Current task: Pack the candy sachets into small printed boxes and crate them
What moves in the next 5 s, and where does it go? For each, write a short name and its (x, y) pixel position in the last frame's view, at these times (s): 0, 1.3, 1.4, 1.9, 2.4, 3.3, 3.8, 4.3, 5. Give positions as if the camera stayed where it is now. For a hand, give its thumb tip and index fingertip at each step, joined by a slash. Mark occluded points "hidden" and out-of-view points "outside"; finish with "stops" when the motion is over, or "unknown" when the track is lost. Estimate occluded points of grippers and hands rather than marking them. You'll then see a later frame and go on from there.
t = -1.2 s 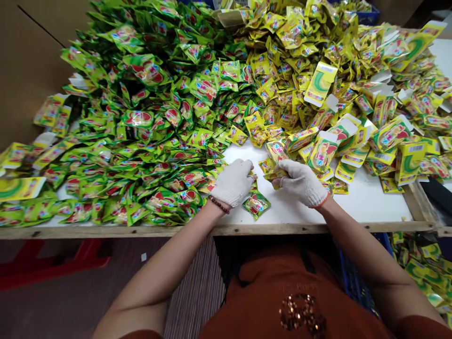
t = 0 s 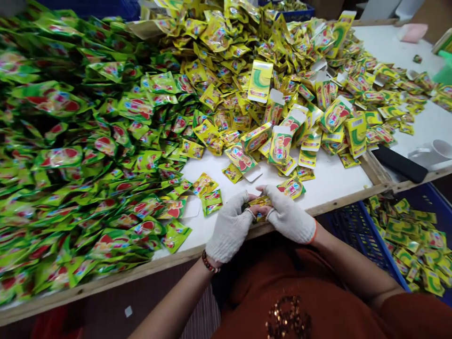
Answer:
small printed candy box: (291, 189) (258, 200) (258, 200) (260, 199) (262, 203) (265, 212) stops
bunch of green and yellow sachets: (259, 206) (282, 193) (282, 194) (274, 192) (276, 196) hidden hidden hidden hidden
bunch of green and yellow sachets: hidden hidden hidden hidden hidden (301, 170) (303, 177) (309, 189) (259, 189)
left hand: (259, 203)/(258, 201) (251, 206)/(252, 185) (251, 206)/(250, 187) (257, 206)/(253, 195) (256, 212)/(255, 192) (220, 206)/(221, 198) (225, 205)/(225, 200) (236, 191)/(233, 188) (258, 189)/(249, 186)
right hand: (262, 206)/(256, 195) (279, 190)/(281, 185) (279, 189)/(282, 185) (274, 189)/(270, 187) (279, 199)/(276, 197) (309, 175)/(299, 169) (308, 184)/(301, 185) (308, 187)/(315, 187) (262, 190)/(274, 191)

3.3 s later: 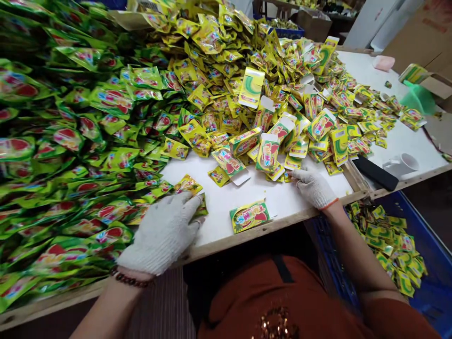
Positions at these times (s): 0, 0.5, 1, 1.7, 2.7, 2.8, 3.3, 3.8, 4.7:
small printed candy box: (230, 164) (230, 164) (230, 164) (230, 164) (237, 190) (238, 193) (240, 193) (238, 196) (206, 239)
bunch of green and yellow sachets: (288, 176) (290, 183) (295, 194) (245, 193) (272, 182) (265, 184) (254, 186) hidden hidden
left hand: (201, 212)/(204, 203) (208, 211)/(208, 206) (220, 195)/(217, 192) (243, 194)/(234, 190) unknown
right hand: (296, 181)/(286, 175) (294, 190)/(287, 191) (294, 193)/(300, 193) (248, 195)/(260, 196) (265, 178)/(266, 171) (261, 179)/(261, 175) (252, 182)/(251, 184) (254, 193)/(252, 197) (218, 176)/(223, 168)

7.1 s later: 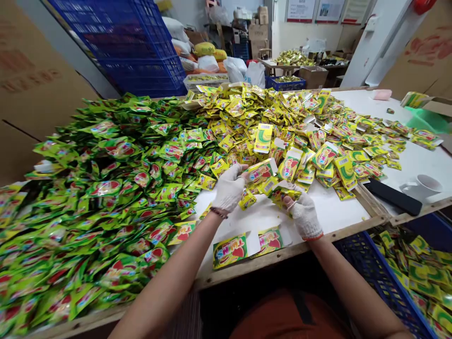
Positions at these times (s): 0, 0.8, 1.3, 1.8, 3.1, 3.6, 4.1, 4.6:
small printed candy box: (260, 173) (247, 206) (254, 215) (255, 215) hidden (315, 223) stops
bunch of green and yellow sachets: (285, 195) (272, 196) (267, 203) hidden hidden hidden hidden hidden
bunch of green and yellow sachets: hidden hidden hidden hidden hidden hidden (205, 184) (206, 195)
left hand: (251, 174)/(251, 169) (243, 216)/(244, 191) (248, 224)/(250, 204) (251, 226)/(251, 204) (186, 228)/(190, 221) (220, 210)/(219, 203) (209, 196)/(209, 193) (203, 192)/(202, 193)
right hand: (283, 195)/(281, 188) (269, 194)/(268, 193) (264, 208)/(269, 210) (266, 214)/(270, 219) (276, 213)/(279, 216) (256, 221)/(255, 223) (253, 212)/(262, 217) (249, 208)/(252, 211)

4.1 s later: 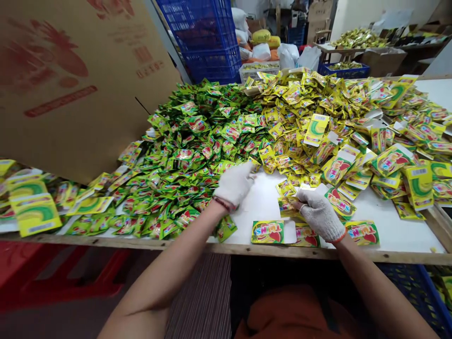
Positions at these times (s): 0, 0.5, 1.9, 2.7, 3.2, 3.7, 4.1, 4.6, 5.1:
small printed candy box: (288, 204) (288, 204) (296, 206) (297, 203) (299, 204) (308, 217) (325, 231) (318, 230) (318, 230)
bunch of green and yellow sachets: (253, 166) (253, 176) (327, 196) (317, 199) (317, 205) hidden hidden hidden hidden
bunch of green and yellow sachets: hidden hidden hidden (280, 180) (280, 180) (280, 180) (280, 180) (292, 185) (305, 183)
left hand: (255, 177)/(255, 174) (252, 172)/(250, 173) (300, 196)/(302, 191) (288, 212)/(299, 191) (290, 211)/(299, 189) (298, 226)/(307, 200) (325, 223)/(321, 201) (285, 186)/(283, 186) (287, 188)/(280, 184)
right hand: (294, 202)/(303, 209) (293, 197)/(293, 201) (325, 190)/(325, 186) (316, 193)/(318, 200) (321, 204)/(310, 199) (318, 226)/(311, 230) (331, 210)/(339, 223) (294, 185)/(296, 182) (307, 180)/(312, 185)

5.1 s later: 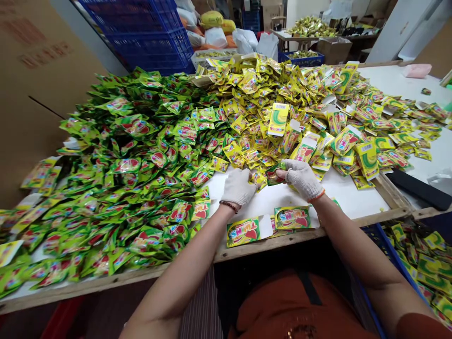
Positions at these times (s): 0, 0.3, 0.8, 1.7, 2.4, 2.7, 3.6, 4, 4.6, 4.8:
small printed candy box: hidden hidden hidden (279, 160) (267, 179) (270, 182) (269, 199) (224, 230) stops
bunch of green and yellow sachets: (274, 175) (266, 177) (269, 174) (290, 175) (284, 170) (278, 175) hidden hidden hidden hidden
left hand: (259, 183)/(251, 180) (262, 176)/(255, 178) (266, 175)/(256, 179) (291, 165)/(279, 161) (268, 185)/(263, 169) (269, 187)/(265, 172) (265, 205)/(265, 186) (214, 210)/(219, 204) (204, 190)/(205, 189) (204, 194)/(205, 189)
right hand: (275, 171)/(281, 176) (271, 173)/(276, 180) (265, 174)/(268, 172) (283, 181)/(280, 177) (278, 166)/(283, 162) (274, 170)/(277, 171) (272, 203)/(269, 207) (269, 179)/(274, 187) (278, 175)/(274, 179) (269, 176)/(267, 176)

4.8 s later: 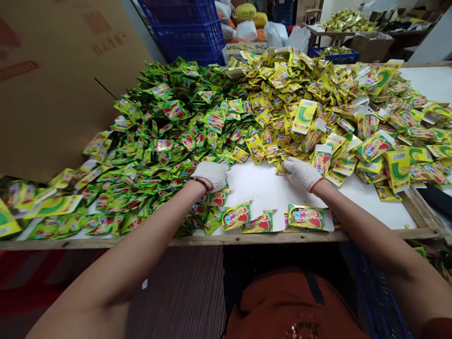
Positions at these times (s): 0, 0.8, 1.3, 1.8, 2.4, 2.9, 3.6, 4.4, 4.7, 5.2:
small printed candy box: (219, 194) (219, 194) (219, 194) (219, 194) (219, 194) (241, 187) (271, 177) (271, 181) (275, 182) (276, 177)
bunch of green and yellow sachets: hidden (258, 168) (271, 176) (264, 174) (275, 177) (282, 172) (288, 174) (293, 180) (285, 178) hidden
left hand: (223, 181)/(224, 177) (261, 162)/(255, 166) (277, 170)/(268, 169) (267, 171)/(262, 170) (282, 176)/(277, 175) (218, 202)/(224, 196) (267, 187)/(269, 168) (266, 189)/(274, 171) (269, 190)/(274, 172) (272, 186)/(275, 164)
right hand: (286, 173)/(283, 173) (285, 180)/(286, 180) (278, 174)/(279, 177) (293, 188)/(294, 184) (279, 175)/(278, 171) (282, 168)/(282, 167) (288, 172)/(285, 175) (295, 178)/(294, 179) (286, 175)/(284, 177) (285, 171)/(280, 173)

